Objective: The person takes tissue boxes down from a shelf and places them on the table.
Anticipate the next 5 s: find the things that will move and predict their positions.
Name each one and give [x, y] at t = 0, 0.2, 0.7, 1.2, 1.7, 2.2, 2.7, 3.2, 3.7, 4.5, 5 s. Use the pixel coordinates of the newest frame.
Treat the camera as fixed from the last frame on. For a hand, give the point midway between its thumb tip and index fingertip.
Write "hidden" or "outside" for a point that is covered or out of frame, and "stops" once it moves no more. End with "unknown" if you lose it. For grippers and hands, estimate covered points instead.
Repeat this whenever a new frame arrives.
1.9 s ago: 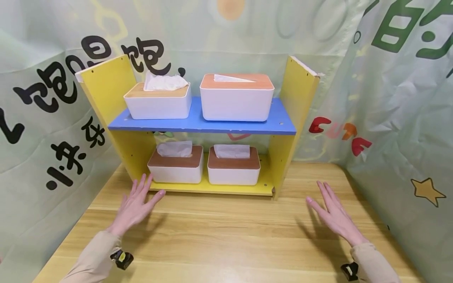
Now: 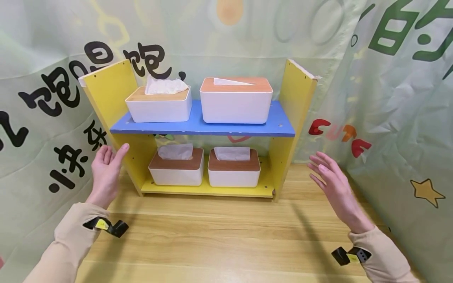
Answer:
left hand: [115, 145] [113, 141] [110, 130] [113, 121] stops
right hand: [323, 160] [322, 156] [315, 148] [306, 140] [296, 127] [284, 113] [275, 100] [266, 91] [259, 89] [260, 85] [259, 84]

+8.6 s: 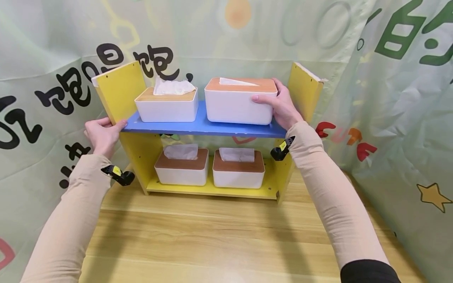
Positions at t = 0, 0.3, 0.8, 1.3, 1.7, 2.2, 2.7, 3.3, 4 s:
large white tissue box with orange wooden lid: [241, 101] [240, 99] [242, 98] [243, 97] [244, 96] [247, 96] [251, 99] [257, 108] [268, 125]
right hand: [261, 88] [261, 86] [263, 84] [264, 84] [265, 83] [271, 80] [280, 82] [288, 92] [297, 111]

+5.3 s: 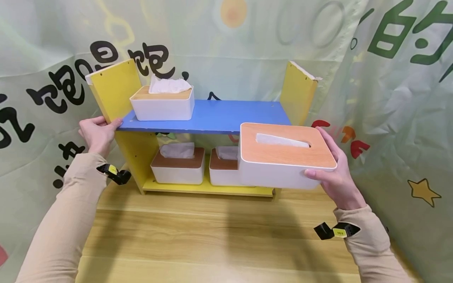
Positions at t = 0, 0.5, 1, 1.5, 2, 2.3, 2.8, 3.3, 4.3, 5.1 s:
large white tissue box with orange wooden lid: [285, 154] [292, 164] [299, 173] [307, 180] [316, 187] [322, 191] [328, 197] [325, 199] [321, 197] [320, 195]
right hand: [314, 148] [319, 160] [326, 170] [334, 176] [343, 184] [348, 189] [353, 193] [349, 193] [344, 190] [343, 189]

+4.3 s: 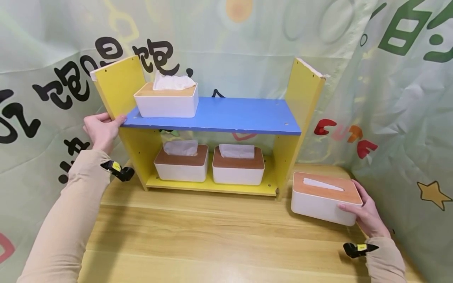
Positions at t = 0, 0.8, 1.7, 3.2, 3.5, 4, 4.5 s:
large white tissue box with orange wooden lid: [326, 198] [325, 196] [324, 194] [322, 191] [322, 192] [320, 191] [318, 186]
right hand: [350, 191] [349, 190] [348, 187] [348, 191] [348, 187] [350, 185] [347, 179]

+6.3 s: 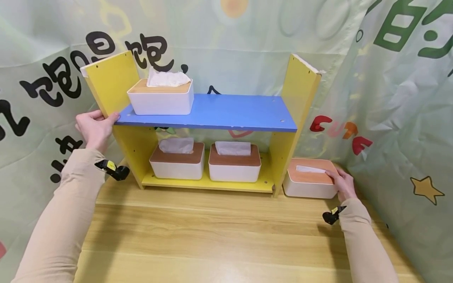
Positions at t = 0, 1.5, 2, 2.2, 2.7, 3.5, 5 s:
right hand: [335, 168] [337, 168] [337, 168] [336, 168] [340, 169] [354, 172] [337, 148]

